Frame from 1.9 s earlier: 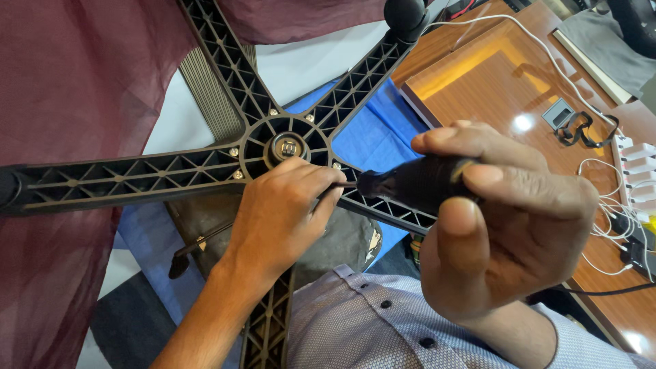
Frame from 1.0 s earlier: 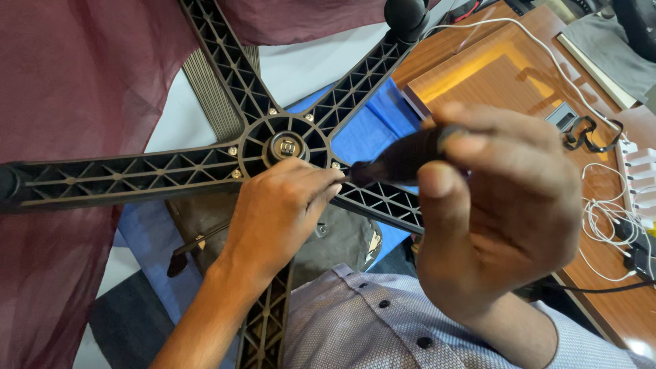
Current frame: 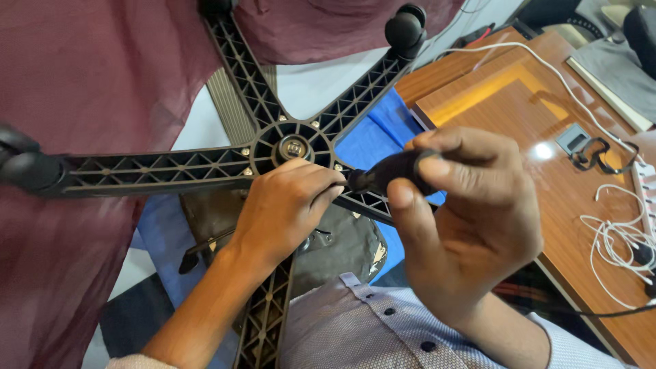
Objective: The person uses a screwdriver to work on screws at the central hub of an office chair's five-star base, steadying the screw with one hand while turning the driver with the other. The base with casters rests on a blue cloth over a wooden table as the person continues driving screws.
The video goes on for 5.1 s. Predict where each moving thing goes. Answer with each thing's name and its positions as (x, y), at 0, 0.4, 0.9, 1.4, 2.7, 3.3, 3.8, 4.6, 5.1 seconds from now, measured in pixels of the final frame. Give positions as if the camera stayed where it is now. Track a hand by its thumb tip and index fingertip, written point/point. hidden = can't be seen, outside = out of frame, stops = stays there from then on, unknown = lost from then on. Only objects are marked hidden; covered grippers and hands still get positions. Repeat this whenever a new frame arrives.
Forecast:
black-handled screwdriver: (387, 174) (392, 166) (399, 184) (406, 176) (402, 151) (407, 152) (395, 148) stops
left hand: (340, 192)/(339, 183) (342, 194)/(344, 181) (344, 196)/(346, 185) (345, 194)/(352, 179) (334, 189)/(346, 176) (348, 194)/(348, 176) (345, 195)/(346, 181) (342, 189)/(344, 175) (341, 190)/(341, 179)
right hand: (394, 185)/(437, 174) (414, 163)/(448, 148) (430, 171)/(459, 155) (453, 162)/(471, 154) (436, 144)/(473, 127) (458, 153)/(475, 138) (460, 125)/(471, 111) (453, 126)/(476, 116) (447, 124)/(473, 116)

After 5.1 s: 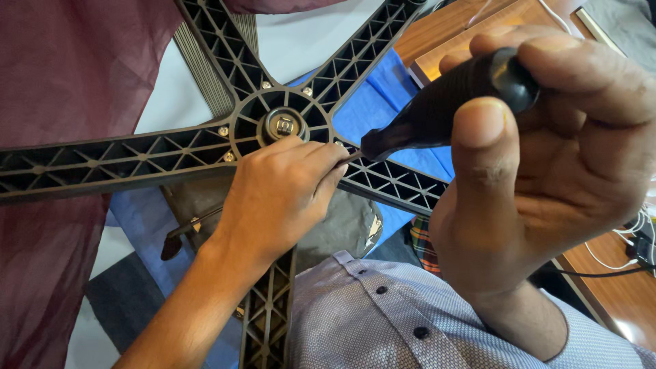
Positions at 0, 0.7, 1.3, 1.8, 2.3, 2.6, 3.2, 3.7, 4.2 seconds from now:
right hand: (502, 84)/(537, 71) (487, 80)/(538, 65) (477, 91)/(536, 76) (471, 95)/(540, 79) (478, 98)/(554, 83) (459, 102)/(537, 87) (459, 115)/(522, 86) (469, 109)/(524, 80) (486, 104)/(533, 76)

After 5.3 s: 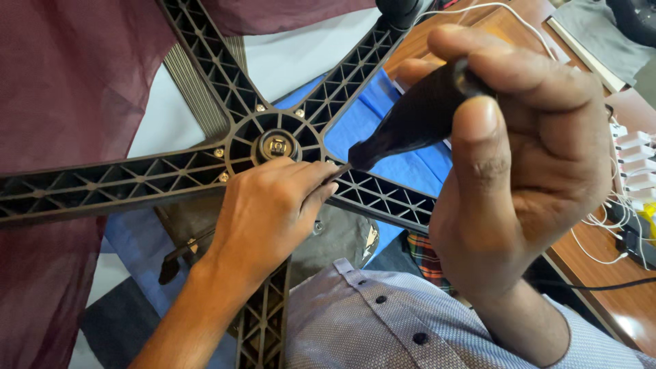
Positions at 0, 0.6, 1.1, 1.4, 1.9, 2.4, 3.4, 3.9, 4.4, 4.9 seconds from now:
black-handled screwdriver: (402, 123) (403, 131) (411, 135) (413, 124) (418, 142) (409, 166) (406, 168) (400, 168) (400, 158) (395, 160)
right hand: (474, 109)/(491, 83) (461, 122)/(482, 89) (493, 129)/(507, 100) (502, 114)/(514, 71) (462, 131)/(503, 99) (474, 153)/(483, 114) (459, 152)/(460, 102) (409, 152)/(471, 119) (404, 141)/(468, 117) (389, 142)/(461, 129)

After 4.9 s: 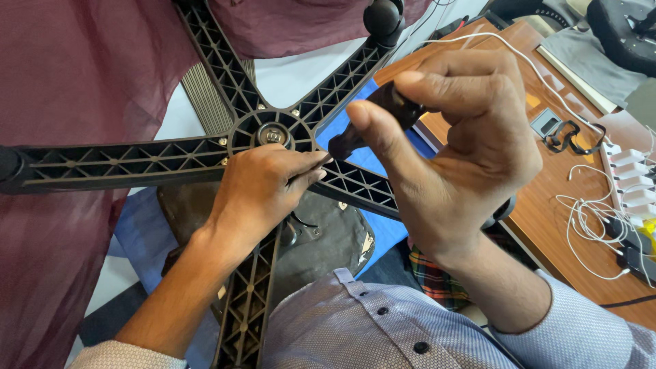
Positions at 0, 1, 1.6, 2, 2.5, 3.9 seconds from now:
black-handled screwdriver: (361, 129) (361, 127) (362, 124) (355, 125) (348, 119) (352, 125)
right hand: (356, 115)/(410, 101) (372, 93)/(421, 82) (377, 85)/(419, 77) (370, 94)/(403, 66) (373, 103)/(391, 64) (362, 95)/(402, 75)

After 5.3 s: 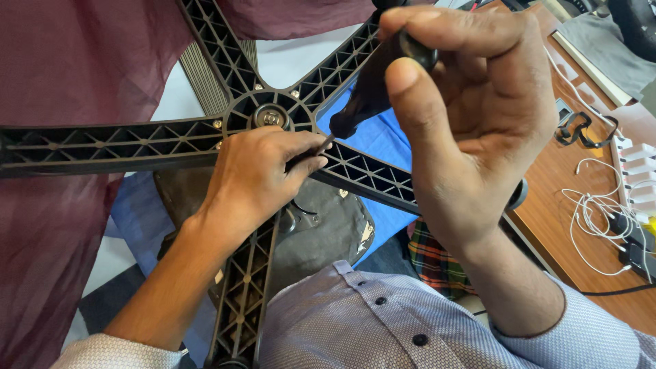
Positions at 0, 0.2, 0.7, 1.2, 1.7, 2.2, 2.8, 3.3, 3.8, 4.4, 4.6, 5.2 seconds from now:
black-handled screwdriver: (366, 97) (364, 103) (365, 95) (366, 96) (364, 102) (357, 102) (364, 104) (372, 103) (371, 97) (369, 90) (365, 96) (383, 90)
right hand: (393, 76)/(432, 43) (382, 65)/(423, 50) (385, 60)/(414, 34) (383, 68)/(424, 43) (388, 67)/(417, 47) (391, 68)/(410, 48) (386, 81)/(419, 66) (414, 69)/(433, 48) (407, 61)/(436, 35) (389, 85)/(431, 52) (397, 82)/(432, 46) (425, 74)/(454, 40)

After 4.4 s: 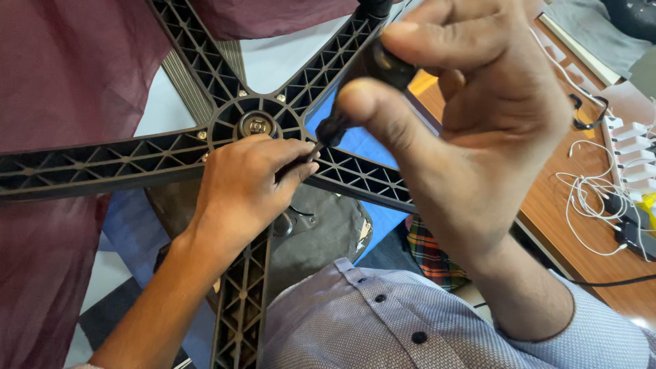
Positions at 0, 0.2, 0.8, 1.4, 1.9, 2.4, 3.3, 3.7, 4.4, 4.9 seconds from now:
black-handled screwdriver: (352, 96) (348, 103) (368, 96) (368, 93) (352, 86) (354, 90) (363, 94) (364, 91) (355, 92) (362, 86)
right hand: (372, 91)/(417, 53) (382, 87)/(417, 46) (411, 77)/(440, 38) (414, 67)/(432, 41) (391, 78)/(412, 36) (382, 79)/(410, 38) (399, 92)/(420, 56) (406, 78)/(427, 34) (396, 83)/(422, 40) (414, 67)/(426, 27)

